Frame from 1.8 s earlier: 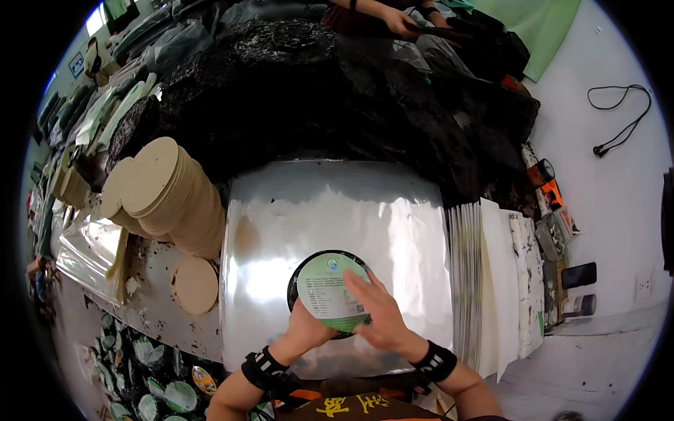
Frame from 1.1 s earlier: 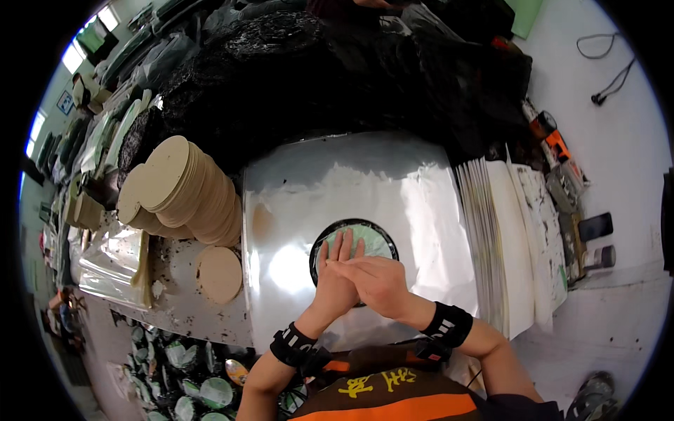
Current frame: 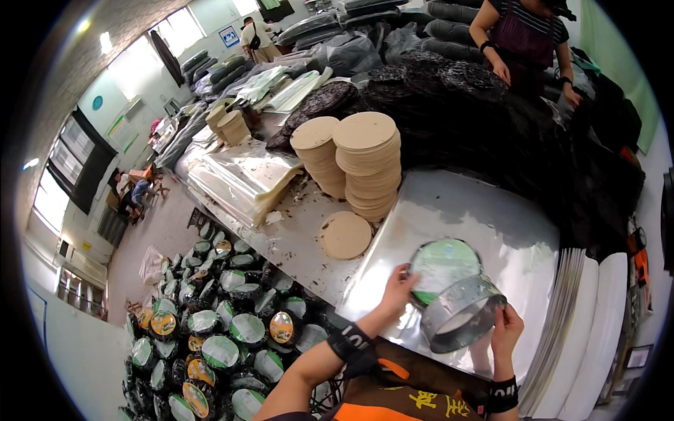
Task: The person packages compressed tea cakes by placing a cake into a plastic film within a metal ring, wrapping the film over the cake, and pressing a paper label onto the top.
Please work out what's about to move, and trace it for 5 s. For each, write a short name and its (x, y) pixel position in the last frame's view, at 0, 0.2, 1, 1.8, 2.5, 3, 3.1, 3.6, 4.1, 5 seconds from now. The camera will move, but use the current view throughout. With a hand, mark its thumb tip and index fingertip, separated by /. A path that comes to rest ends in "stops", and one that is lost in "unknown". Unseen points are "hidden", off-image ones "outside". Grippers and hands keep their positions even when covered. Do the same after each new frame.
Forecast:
film-wrapped dark tea cake: (444, 274) (155, 278) hidden hidden hidden hidden hidden hidden hidden hidden
metal ring: (462, 314) (481, 323) (474, 296) stops
stack of white label backing sheets: (577, 332) (577, 332) (564, 328) (572, 331) (569, 332) (591, 343) (589, 345) (589, 339) (557, 346) (527, 391)
left hand: (412, 274)/(409, 267) (278, 296)/(291, 291) (520, 385)/(515, 388) (574, 319)/(564, 327) (566, 339)/(565, 331) (591, 335)/(591, 340) (588, 333)/(587, 343) (568, 300)/(570, 332) (546, 343)/(540, 340) (474, 355)/(512, 363)
right hand: (497, 309)/(497, 303) (513, 320)/(510, 315) (561, 416)/(557, 403) (574, 371)/(578, 356) (593, 362)/(598, 355) (576, 395)/(578, 391) (575, 398)/(577, 393) (576, 364)/(585, 350) (579, 355)/(594, 341) (492, 420)/(494, 416)

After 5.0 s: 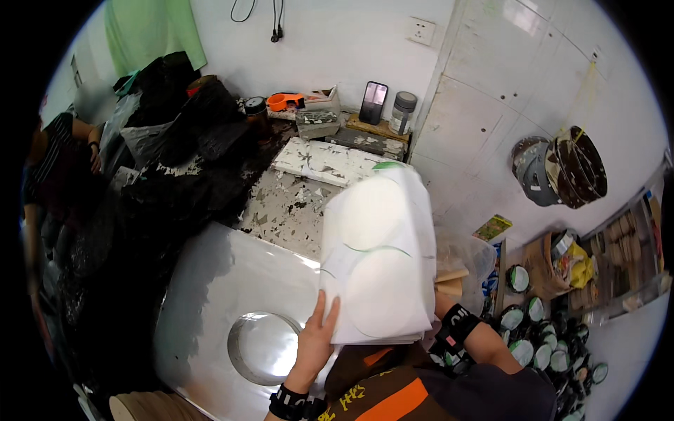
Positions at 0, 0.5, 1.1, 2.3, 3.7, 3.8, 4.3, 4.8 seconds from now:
stack of white label backing sheets: (377, 258) (363, 277) (458, 308) hidden hidden hidden hidden hidden
translucent plastic bag: (463, 272) (463, 272) (463, 272) (441, 237) (419, 265) (402, 284) (402, 284) hidden
left hand: (329, 337)/(337, 300) (320, 340)/(340, 307) (406, 297)/(407, 284) (416, 254)/(402, 230) (287, 400)/(283, 399) outside outside outside
right hand: (409, 283)/(404, 277) (391, 271)/(386, 269) (480, 308)/(461, 313) (478, 281)/(499, 264) (412, 279)/(416, 271) (368, 308)/(356, 300) (274, 384)/(249, 376) (147, 367)/(158, 380)

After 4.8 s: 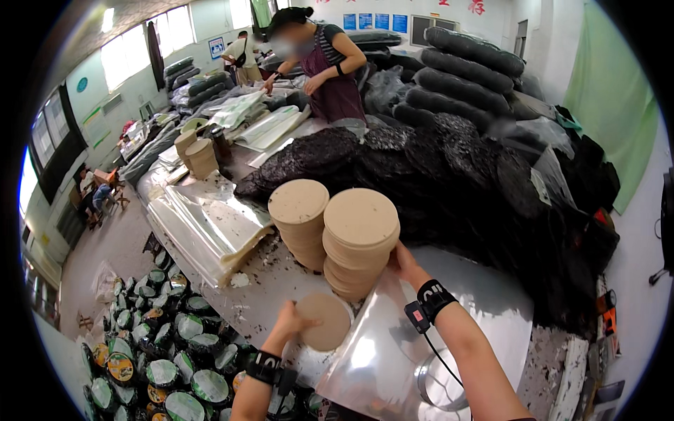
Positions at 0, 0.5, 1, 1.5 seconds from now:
brown cardboard disc: (321, 321) (323, 221) (334, 220) (334, 220)
stack of clear plastic film sheets: (432, 337) (431, 341) (424, 351) (434, 344)
left hand: (321, 319)/(304, 306) (311, 218)/(306, 205) (271, 303)/(279, 306) (340, 367)/(324, 369)
right hand: (390, 233)/(374, 242) (366, 241)/(355, 241) (367, 257)/(357, 257) (414, 300)/(415, 284)

